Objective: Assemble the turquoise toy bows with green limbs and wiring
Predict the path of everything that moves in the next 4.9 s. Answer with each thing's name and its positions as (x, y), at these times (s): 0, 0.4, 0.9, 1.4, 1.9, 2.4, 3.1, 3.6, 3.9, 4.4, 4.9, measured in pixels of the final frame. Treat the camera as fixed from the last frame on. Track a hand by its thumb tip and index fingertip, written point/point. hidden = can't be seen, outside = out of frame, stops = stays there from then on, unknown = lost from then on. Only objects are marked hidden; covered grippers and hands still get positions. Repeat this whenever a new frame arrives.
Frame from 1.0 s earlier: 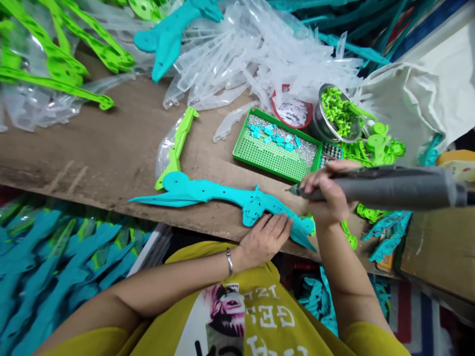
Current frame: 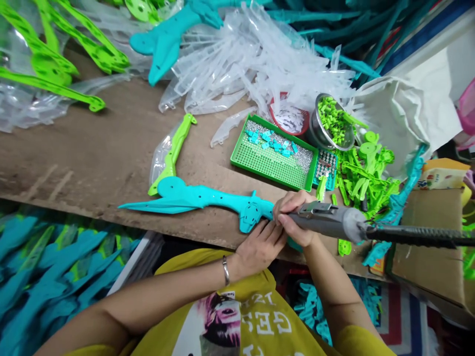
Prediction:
turquoise toy bow with green limbs: (230, 201) (224, 203) (217, 199) stops
gray electric screwdriver: (327, 220) (357, 163) (340, 149) (376, 203) (342, 229) (348, 236) (364, 214) (356, 223) (350, 219) (347, 216) (344, 212)
left hand: (280, 242)/(288, 228) (274, 242)/(285, 230) (267, 242)/(277, 232) (269, 242)/(278, 231) (272, 243)/(279, 232) (271, 242)/(279, 232) (270, 224)/(270, 217) (270, 213)/(265, 215) (271, 216)/(265, 219) (269, 214)/(263, 213) (269, 216)/(265, 219)
right hand: (276, 219)/(285, 211) (317, 158)/(324, 152) (307, 143)/(309, 144) (318, 189)/(326, 179) (288, 218)/(298, 210) (286, 221)/(295, 211) (307, 203)/(314, 193) (303, 207)/(312, 198) (302, 207)/(311, 198) (303, 208)/(311, 197) (301, 203)/(309, 193)

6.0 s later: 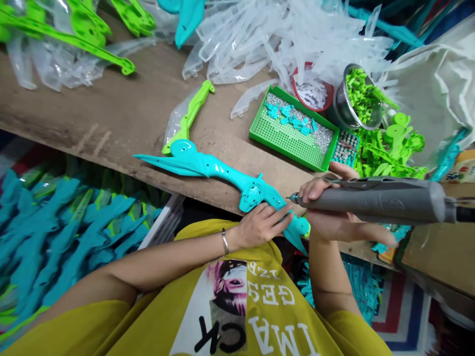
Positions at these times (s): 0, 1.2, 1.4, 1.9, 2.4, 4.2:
gray electric screwdriver: (375, 201) (380, 204) (374, 204) (365, 205) (362, 204) hidden
left hand: (284, 231)/(293, 217) (284, 219)/(297, 210) stops
right hand: (375, 228)/(331, 173) (322, 194)/(327, 183) (321, 195)/(324, 185) (318, 194)/(320, 185) (313, 193)/(309, 191) unknown

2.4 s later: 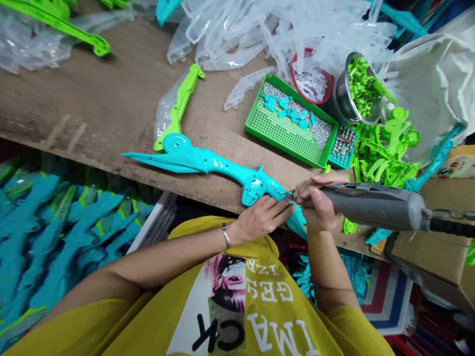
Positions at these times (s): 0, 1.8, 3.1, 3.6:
gray electric screwdriver: (364, 205) hidden (353, 187) (386, 131)
left hand: (281, 216)/(294, 207) (281, 214)/(294, 207) (280, 212)/(292, 205) (287, 224)/(292, 205)

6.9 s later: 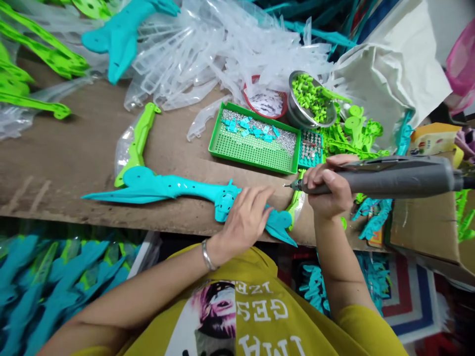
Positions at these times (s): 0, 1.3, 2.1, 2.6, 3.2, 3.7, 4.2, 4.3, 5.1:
gray electric screwdriver: (379, 178) (393, 231) (402, 238) (369, 232) (340, 221) (375, 245) (327, 224) (307, 205) (287, 200)
left hand: (269, 207)/(276, 189) (286, 214)/(280, 214) (285, 216)/(283, 217) (280, 222)/(277, 222) (279, 223)/(277, 222) (273, 221)/(273, 221) (246, 214)/(246, 214) (232, 210)/(234, 208) (226, 214)/(224, 214)
right hand: (328, 172)/(334, 164) (325, 215)/(333, 207) (329, 221)/(339, 210) (313, 218)/(320, 210) (290, 228)/(296, 216) (306, 232)/(313, 219) (257, 224)/(262, 208) (237, 212)/(244, 195) unknown

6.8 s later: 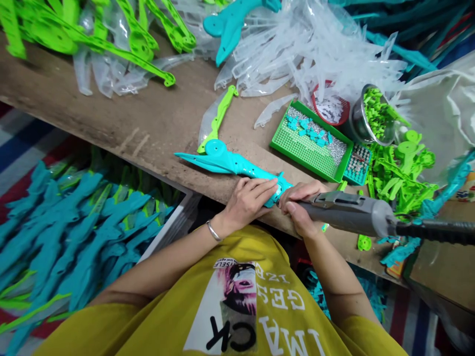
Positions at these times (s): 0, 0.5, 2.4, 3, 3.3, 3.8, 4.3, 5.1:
gray electric screwdriver: hidden hidden hidden (352, 102) (366, 93) (333, 90) (281, 83) (349, 95)
left hand: (275, 206)/(280, 188) (276, 209)/(278, 187) (271, 204)/(280, 197) (271, 207)/(281, 198) (274, 210)/(280, 198) (271, 207)/(271, 206) (272, 206)/(279, 199) (273, 206)/(280, 197)

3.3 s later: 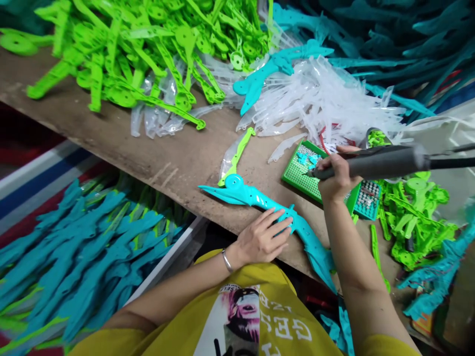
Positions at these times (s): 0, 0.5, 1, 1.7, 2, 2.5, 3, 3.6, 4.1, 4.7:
turquoise toy bow with green limbs: (272, 207) (272, 206) (273, 205) (273, 207) (273, 206) (272, 205) (272, 207) (273, 209) (294, 213) (317, 209)
gray electric screwdriver: (373, 163) (347, 168) (308, 174) (358, 154) (368, 156) (227, 156) (211, 153) (394, 207) (400, 203) (400, 203)
left hand: (285, 243)/(292, 231) (282, 240)/(283, 239) (284, 239)/(290, 232) (284, 239)/(292, 230) (288, 244)/(291, 231) (284, 242)/(284, 240) (283, 241)/(286, 238) (245, 210)/(264, 193) (249, 199)/(260, 181) (260, 181)/(266, 162)

